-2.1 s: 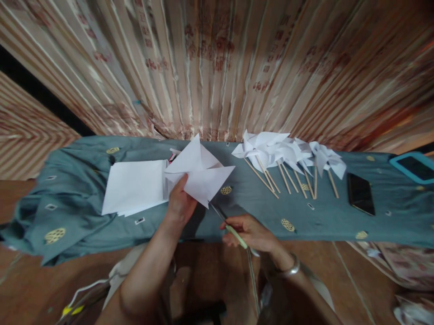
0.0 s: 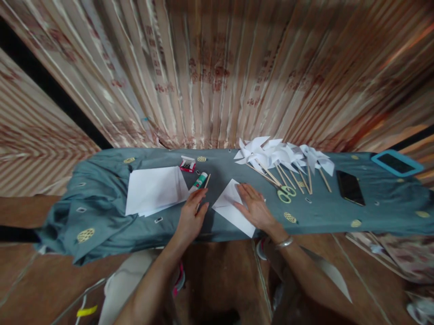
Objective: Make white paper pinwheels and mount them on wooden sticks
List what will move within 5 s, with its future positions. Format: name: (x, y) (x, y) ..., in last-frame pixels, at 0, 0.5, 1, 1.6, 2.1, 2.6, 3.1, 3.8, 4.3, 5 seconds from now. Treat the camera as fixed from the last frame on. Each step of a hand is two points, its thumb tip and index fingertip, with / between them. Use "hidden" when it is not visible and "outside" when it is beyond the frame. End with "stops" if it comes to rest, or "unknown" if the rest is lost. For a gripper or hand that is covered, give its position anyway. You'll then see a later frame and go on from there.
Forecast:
green and white glue stick: (200, 181) (200, 181) (200, 182) (202, 178) (230, 207) (257, 191) (252, 191) (251, 189) (245, 194) (246, 190)
white glue stick cap: (193, 190) (193, 190) hidden hidden (220, 195) (217, 196) hidden hidden hidden hidden
left hand: (210, 203)/(211, 191) (212, 213)/(217, 200) (194, 201)/(198, 190) (183, 185)/(180, 174) (229, 196)/(225, 188) (223, 192)/(224, 188) (242, 213)/(244, 209) (243, 215)/(244, 208) stops
right hand: (235, 202)/(237, 187) (229, 187)/(229, 177) (229, 181)/(226, 174) (205, 181)/(200, 177) (230, 206)/(225, 200) (267, 193)/(263, 188) (252, 189)/(253, 192) (243, 194)/(248, 198) (240, 199)/(243, 199) (239, 195)/(243, 195)

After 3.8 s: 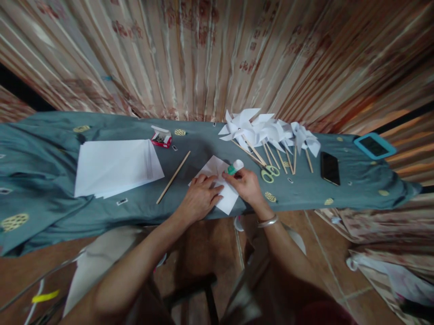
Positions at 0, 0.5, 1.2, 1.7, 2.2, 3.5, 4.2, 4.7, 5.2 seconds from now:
green and white glue stick: (233, 169) (226, 174) (228, 170) (234, 173) (230, 173) (229, 171) (229, 173) (228, 173) (250, 162)
left hand: (221, 196)/(223, 189) (221, 197)/(223, 190) (222, 198)/(224, 189) (223, 198)/(223, 190) (222, 199)/(224, 189) (225, 199)/(226, 190) (225, 200)/(225, 190) (225, 200)/(224, 191) (215, 189)/(222, 173)
right hand: (223, 174)/(228, 179) (219, 180)/(223, 179) (219, 176)/(224, 176) (224, 180)/(227, 180) (221, 180)/(224, 180) (221, 179)/(224, 179) (221, 181)/(224, 180) (218, 181)/(222, 180) (245, 163)/(244, 163)

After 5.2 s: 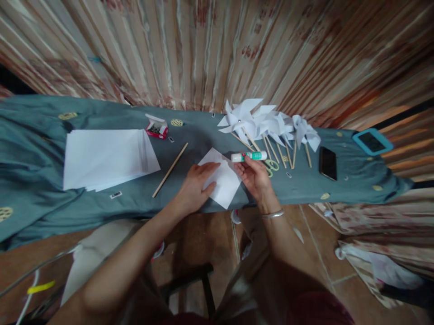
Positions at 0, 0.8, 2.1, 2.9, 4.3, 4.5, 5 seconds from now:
green and white glue stick: (250, 156) (216, 163) (196, 175) hidden (163, 165) stops
white glue stick cap: hidden (193, 167) (185, 158) (172, 152) stops
left hand: (214, 183)/(221, 167) (192, 162)/(195, 150) (193, 161)/(195, 165) (196, 176)/(197, 165) (217, 205)/(219, 196) (218, 204)/(218, 197) (220, 204)/(221, 190)
right hand: (245, 157)/(244, 157) (218, 164)/(215, 160) (195, 169)/(189, 168) (236, 192)/(229, 181) (230, 193)/(228, 194) (230, 191)/(227, 188) (228, 186)/(230, 179)

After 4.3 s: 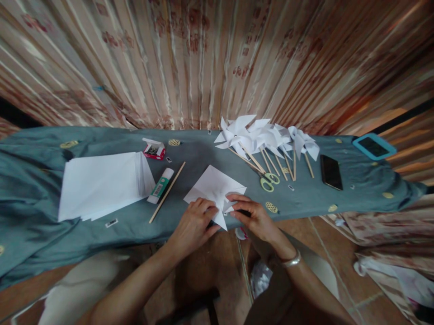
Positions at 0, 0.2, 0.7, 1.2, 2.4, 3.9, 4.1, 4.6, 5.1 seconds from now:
left hand: (217, 226)/(220, 215) (218, 225)/(219, 217) (220, 225)/(221, 209) (219, 223)/(222, 210) (222, 222)/(224, 207) (223, 221)/(223, 208) (223, 222)/(223, 204) (213, 229)/(220, 216) (215, 226)/(219, 217)
right hand: (231, 213)/(229, 214) (230, 211)/(227, 207) (228, 205)/(230, 197) (229, 203)/(220, 201) (228, 203)/(220, 199) (234, 198)/(226, 191) (240, 192)/(235, 180) (230, 203)/(220, 194) (229, 203)/(219, 195)

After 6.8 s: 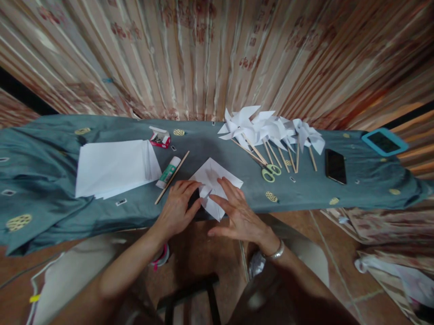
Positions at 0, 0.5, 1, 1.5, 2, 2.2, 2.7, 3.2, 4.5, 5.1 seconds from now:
left hand: (201, 198)/(204, 186) (199, 195)/(206, 188) (201, 194)/(207, 189) (204, 195)/(209, 184) (216, 208)/(221, 203) (216, 206)/(220, 203) (216, 206)/(221, 204) (214, 202)/(220, 199) (217, 198)/(221, 191) (218, 193)/(220, 193)
right hand: (208, 235)/(209, 197) (202, 230)/(203, 196) (203, 230)/(204, 196) (217, 230)/(218, 192) (226, 213)/(221, 205) (227, 209)/(221, 205) (226, 198)/(222, 195) (226, 195)/(226, 190) (227, 195)/(226, 191) (225, 196)/(224, 187)

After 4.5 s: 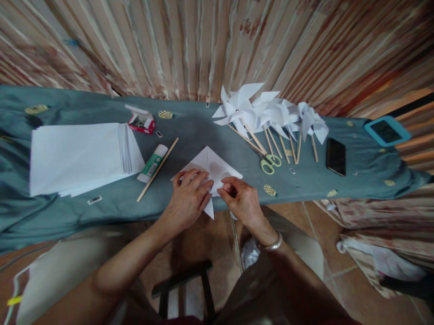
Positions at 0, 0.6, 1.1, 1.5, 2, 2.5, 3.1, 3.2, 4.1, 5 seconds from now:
white paper square with diagonal cuts: (210, 177) (210, 177) (209, 178) (209, 177) (213, 174) (203, 177) (198, 178) stops
left hand: (209, 193)/(215, 185) (211, 187)/(213, 186) (203, 197)/(202, 177) (192, 189)/(197, 164) (195, 168)/(200, 153) (206, 206)/(217, 201) (188, 204)/(201, 204) (189, 204)/(201, 204) (185, 185)/(195, 180) (192, 185)/(199, 180)
right hand: (221, 189)/(219, 185) (219, 190)/(217, 181) (228, 179)/(230, 167) (237, 176)/(235, 165) (226, 203)/(227, 180) (222, 205)/(216, 197) (212, 206)/(206, 202) (211, 203)/(207, 202) (206, 187)/(205, 177) (206, 185)/(206, 174)

